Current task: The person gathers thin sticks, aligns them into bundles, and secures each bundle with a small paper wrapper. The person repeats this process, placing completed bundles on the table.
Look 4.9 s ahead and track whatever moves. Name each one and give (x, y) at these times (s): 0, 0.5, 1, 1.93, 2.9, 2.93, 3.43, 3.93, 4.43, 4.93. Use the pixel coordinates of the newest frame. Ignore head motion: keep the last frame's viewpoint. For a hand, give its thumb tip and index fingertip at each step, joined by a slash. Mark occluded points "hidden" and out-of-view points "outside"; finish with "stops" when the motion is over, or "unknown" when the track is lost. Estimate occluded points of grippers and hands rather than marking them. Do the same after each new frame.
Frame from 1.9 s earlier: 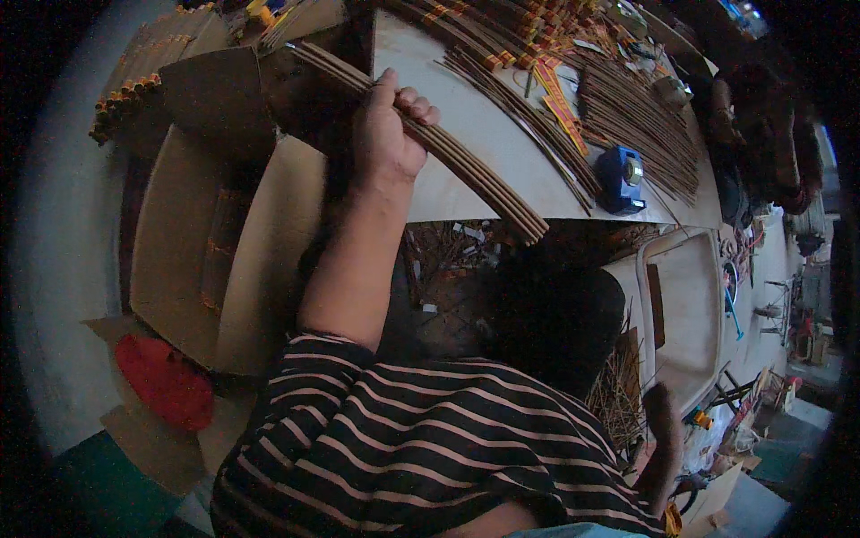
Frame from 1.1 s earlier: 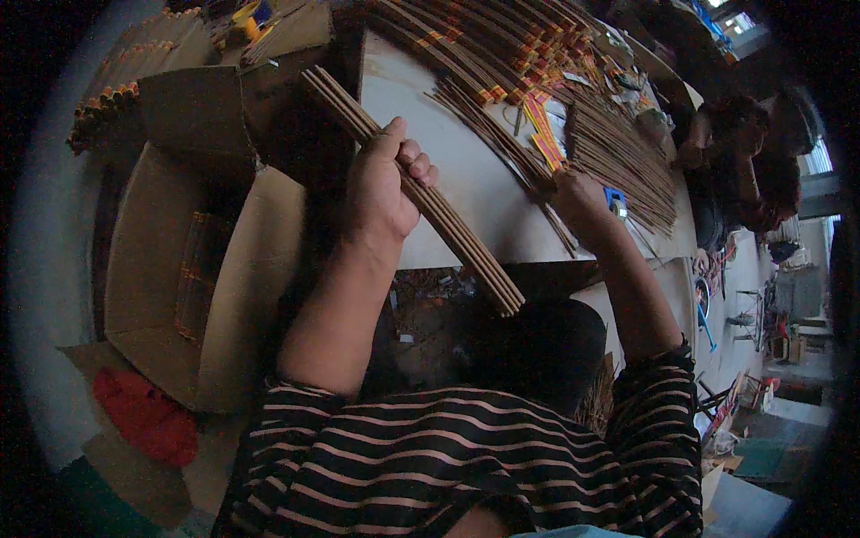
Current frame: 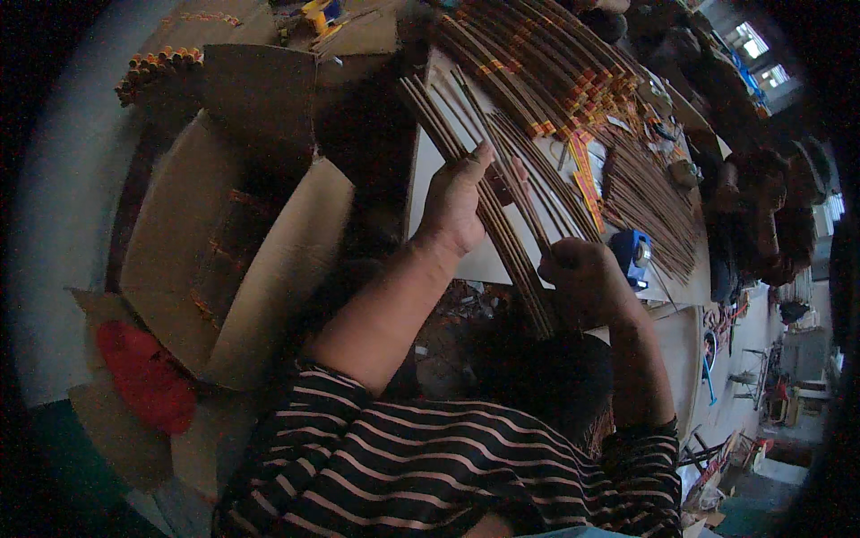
bundle of thin brown sticks: (481, 199) (485, 199) (478, 186) (545, 120) (482, 233) (484, 233) (484, 240) stops
left hand: (480, 146)/(501, 152) (487, 153)/(500, 160) (480, 143)/(489, 156) (584, 140)/(564, 142) (497, 172)/(486, 185) (498, 171)/(487, 184) (498, 166)/(488, 183) (487, 160)/(474, 177) stops
right hand: (545, 270)/(547, 267) (539, 275)/(540, 264) (536, 259)/(537, 254) (569, 287)/(565, 276) (472, 305)/(481, 302) (471, 305)/(480, 302) (467, 310)/(482, 303) (472, 307)/(485, 301) (469, 318)/(477, 308) (470, 310)/(483, 311)

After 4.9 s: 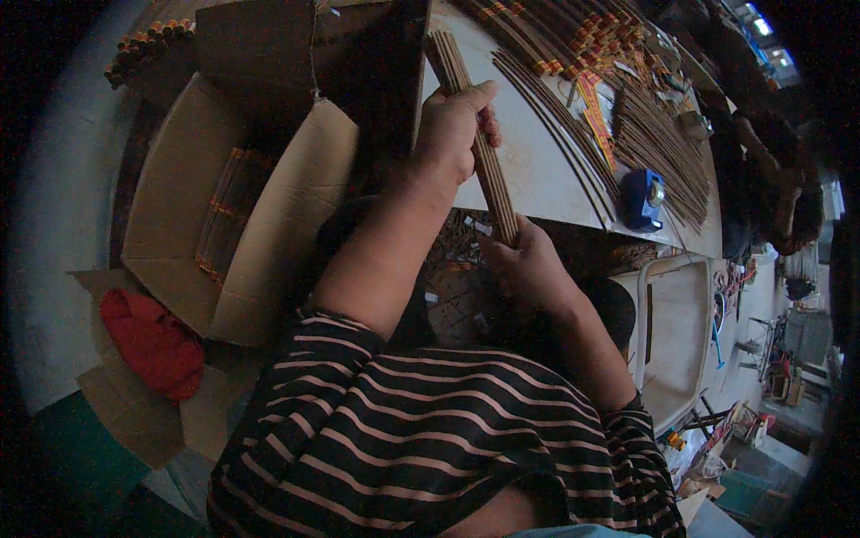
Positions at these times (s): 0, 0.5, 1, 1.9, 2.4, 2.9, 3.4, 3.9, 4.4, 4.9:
bundle of thin brown sticks: (486, 164) (493, 167) (494, 166) (488, 162) (488, 160) (488, 162) (486, 143) (481, 133) (485, 134) (406, 106)
left hand: (494, 83)/(482, 103) (509, 97)/(498, 119) (500, 88)/(488, 109) (503, 91)/(487, 114) (500, 89)/(486, 107) (498, 89)/(482, 108) (504, 95)/(492, 128) (496, 87)/(490, 119) (492, 83)/(491, 115) (384, 45)/(392, 65)
right hand: (482, 241)/(496, 243) (482, 237)/(497, 236) (481, 245)/(492, 240) (478, 235)/(492, 232) (476, 241)/(490, 235) (478, 248)/(491, 245) (481, 215)/(495, 208) (502, 201)/(515, 197) (510, 203)/(515, 197) (591, 246)/(592, 239)

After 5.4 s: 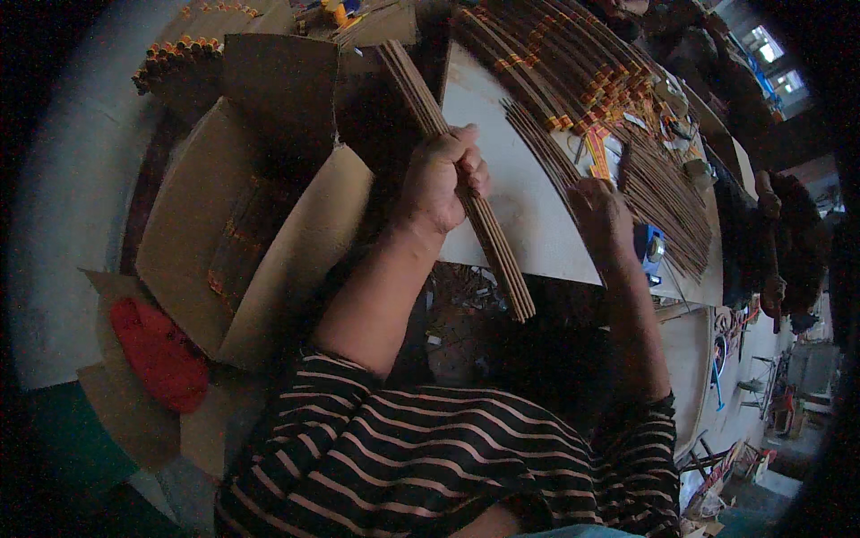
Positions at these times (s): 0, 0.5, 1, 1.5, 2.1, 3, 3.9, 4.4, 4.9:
bundle of thin brown sticks: (464, 182) (473, 203) (488, 219) (493, 212) (488, 210) (574, 128) (518, 178) (509, 169) (553, 127)
left hand: (472, 126)/(459, 156) (462, 120)/(458, 148) (480, 124)/(473, 151) (506, 144)/(493, 171) (501, 142)/(491, 166) (616, 165)/(592, 180) (553, 125)/(536, 144) (559, 200)/(540, 201) (586, 225)/(574, 220)
right hand: (573, 197)/(579, 195) (476, 271)/(492, 267) (481, 290)/(495, 299) (476, 274)/(490, 277) (473, 280)/(483, 276) (510, 206)/(513, 181) (500, 262)/(513, 257) (491, 273)/(499, 251) (601, 262)/(608, 224)

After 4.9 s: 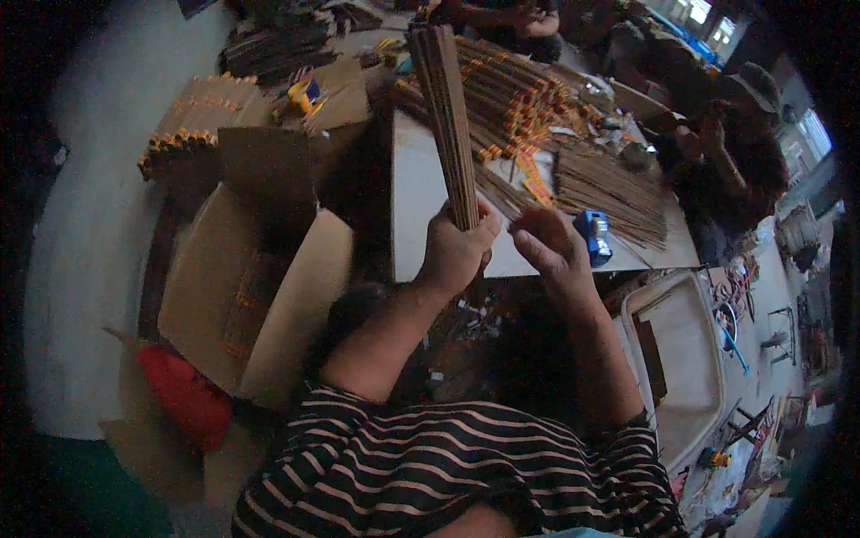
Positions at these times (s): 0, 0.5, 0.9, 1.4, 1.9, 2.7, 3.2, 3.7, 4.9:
bundle of thin brown sticks: (454, 155) (516, 182) (539, 182) (572, 211) (529, 192) (613, 245) (639, 308) (639, 324) (620, 321)
left hand: (498, 214)/(490, 215) (501, 225)/(507, 205) (506, 229)/(505, 214) (542, 259)/(548, 223) (515, 233)/(516, 206) (557, 290)/(551, 249) (562, 379)/(564, 363) (565, 375)/(564, 346) (546, 392)/(543, 372)
right hand: (519, 237)/(523, 212) (463, 190)/(479, 202) (493, 171)/(502, 191) (519, 208)/(539, 206) (474, 204)/(486, 207) (571, 232)/(579, 252) (625, 299)/(613, 338) (635, 318)/(629, 343) (607, 319)/(608, 344)

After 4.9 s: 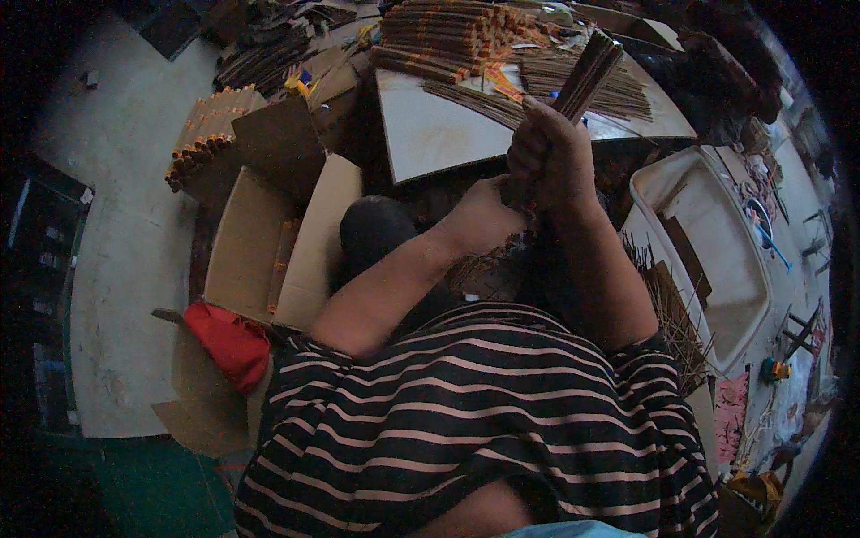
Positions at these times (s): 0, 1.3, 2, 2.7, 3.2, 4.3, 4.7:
bundle of thin brown sticks: (562, 118) (551, 116) (518, 131) (426, 137) stops
long red and yellow paper strip: (505, 83) (505, 83) (505, 83) (501, 82) (494, 77) (505, 102) (505, 102)
left hand: (534, 221)/(529, 208) (524, 207)/(518, 195) (510, 197)/(503, 180) (450, 160)/(447, 158) stops
right hand: (529, 103)/(547, 128) (521, 100)/(534, 120) (524, 48)/(532, 60) (519, 101)/(525, 103) (512, 95)/(517, 91) (511, 84)/(515, 87) (510, 80)/(528, 83)

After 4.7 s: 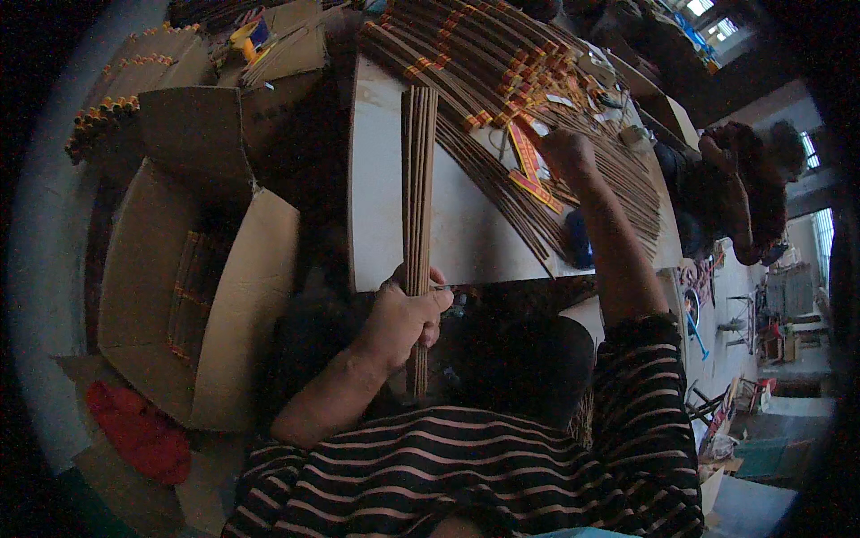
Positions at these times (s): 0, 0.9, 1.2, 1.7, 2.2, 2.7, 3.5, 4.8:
bundle of thin brown sticks: (418, 239) (421, 240) (417, 235) (419, 240) (401, 235) (405, 247) (403, 238) (485, 380)
red and yellow paper wrapper: hidden (520, 136) (518, 136) (534, 138) (500, 243) (470, 297) (466, 294) (462, 394)
red and yellow paper wrapper: hidden hidden hidden hidden hidden (519, 326) (483, 198) (483, 198)
left hand: (447, 294)/(437, 280) (451, 299)/(441, 286) (448, 296)/(439, 284) (448, 298)/(439, 287) (440, 277)/(434, 280) (442, 279)/(440, 280) (442, 278)/(436, 276) (461, 434)/(460, 407)
right hand: (531, 142)/(548, 153) (526, 155)/(534, 160) (520, 158)/(528, 154) (538, 135)/(537, 132) (502, 236)/(501, 238) (474, 291)/(471, 298) (466, 250)/(460, 247) (471, 408)/(482, 402)

